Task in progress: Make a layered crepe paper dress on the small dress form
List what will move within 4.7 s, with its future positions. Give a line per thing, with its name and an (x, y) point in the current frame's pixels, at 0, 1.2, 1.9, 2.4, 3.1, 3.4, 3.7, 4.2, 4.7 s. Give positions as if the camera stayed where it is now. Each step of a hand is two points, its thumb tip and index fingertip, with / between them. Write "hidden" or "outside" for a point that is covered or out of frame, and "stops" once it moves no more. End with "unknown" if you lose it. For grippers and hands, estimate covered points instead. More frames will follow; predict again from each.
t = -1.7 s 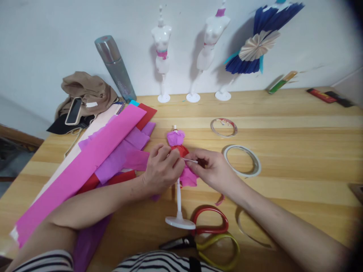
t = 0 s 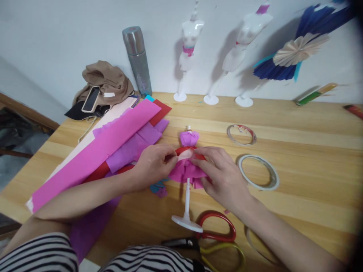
left hand: (177, 157)/(176, 165) (184, 160)/(183, 166) (202, 186)/(194, 156) (190, 190)/(196, 187) (210, 178)/(205, 199) (198, 162)/(199, 187) (196, 162)/(198, 182) (199, 167)/(201, 181) (198, 165)/(201, 177)
right hand: (202, 166)/(188, 163) (203, 164)/(191, 164) (201, 175)/(194, 162) (202, 165)/(208, 174) (202, 164)/(203, 171) (200, 164)/(203, 172) (202, 162)/(207, 171) (204, 159)/(209, 167) (201, 164)/(201, 166)

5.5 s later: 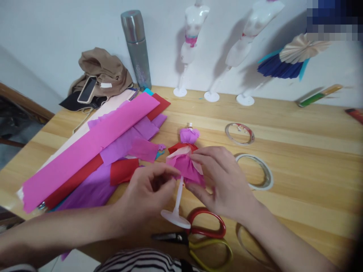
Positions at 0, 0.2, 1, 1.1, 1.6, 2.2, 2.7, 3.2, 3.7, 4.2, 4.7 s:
left hand: (179, 180)/(182, 175) (180, 166)/(180, 148) (176, 148)/(173, 159) (177, 149)/(175, 160) (184, 154)/(185, 161) (181, 166)/(187, 159) (183, 163)/(183, 165) (185, 161)/(183, 165) (184, 155)/(184, 161) (184, 161)/(183, 163) (180, 157)/(180, 163)
right hand: (188, 177)/(187, 160) (189, 171)/(185, 157) (190, 163)/(185, 158) (189, 163)/(183, 158) (190, 163)/(185, 161) (196, 164)/(191, 166) (203, 163)/(200, 163) (196, 162)/(195, 161) (198, 161)/(197, 160) (209, 155)/(208, 158) (192, 167)/(193, 170)

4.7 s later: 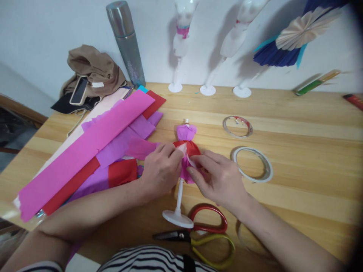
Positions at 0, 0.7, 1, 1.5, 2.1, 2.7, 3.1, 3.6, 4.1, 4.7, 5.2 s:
left hand: (178, 155)/(177, 161) (181, 159)/(181, 163) (182, 166)/(183, 165) (184, 175)/(182, 174) (164, 170)/(167, 171) (167, 177)/(162, 184) (175, 178)/(178, 177) (175, 174)/(181, 171) (164, 182)/(161, 192) (189, 201)/(175, 205) (176, 195)/(169, 201)
right hand: (190, 165)/(191, 167) (193, 162)/(189, 167) (192, 164)/(188, 169) (195, 163)/(183, 162) (194, 167)/(184, 167) (198, 161)/(184, 164) (193, 169)/(181, 170) (220, 167)/(200, 178) (215, 141)/(206, 155) (222, 137)/(212, 148) (230, 151)/(221, 158)

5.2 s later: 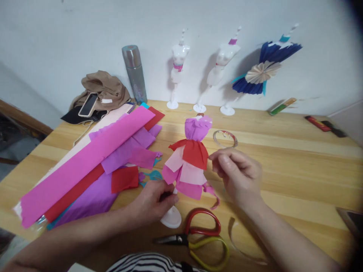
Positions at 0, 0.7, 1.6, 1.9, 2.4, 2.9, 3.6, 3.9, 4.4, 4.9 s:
small dress form with purple, red and pink paper dress: (187, 165) (194, 171) (160, 144) (169, 155) (172, 158) (177, 165) (176, 167) (175, 165) (178, 167) (173, 164)
left hand: (175, 197)/(169, 203) (174, 198)/(168, 208) (165, 174)/(159, 184) (171, 186)/(164, 194) (172, 190)/(167, 202) (177, 198)/(174, 213) (176, 198)/(177, 214) (178, 198)/(178, 212) (183, 202)/(181, 216) (183, 200)/(168, 209)
right hand: (216, 157)/(211, 162) (228, 133)/(230, 136) (173, 176)/(170, 179) (180, 172)/(182, 177) (197, 170)/(192, 167) (186, 178)/(180, 181) (191, 185)/(183, 170) (179, 183)/(171, 161) (184, 182)/(171, 172) (192, 173)/(177, 165)

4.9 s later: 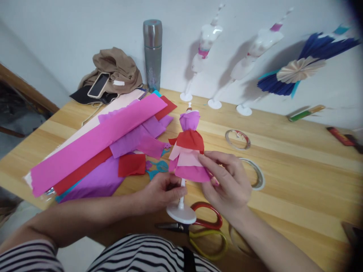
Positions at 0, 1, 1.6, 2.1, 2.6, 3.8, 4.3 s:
small dress form with purple, red and pink paper dress: (187, 156) (179, 142) (187, 145) (182, 139) (203, 195) (188, 183) (188, 182)
scissors with red and yellow handles: hidden (190, 234) (189, 251) (227, 248) (262, 178) (249, 225) (221, 230)
left hand: (193, 193)/(175, 198) (177, 175)/(179, 186) (186, 182)/(187, 182) (175, 174)/(176, 174) (198, 246)/(191, 235) (174, 192)/(164, 188) (175, 191)/(174, 182)

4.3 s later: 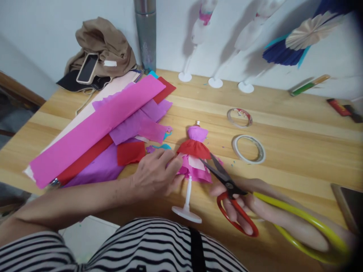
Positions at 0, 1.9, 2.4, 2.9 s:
scissors with red and yellow handles: (238, 194) hidden hidden (198, 169)
left hand: (181, 170)/(179, 162) (174, 165)/(174, 170) (176, 171)/(176, 174) (177, 173)/(176, 175)

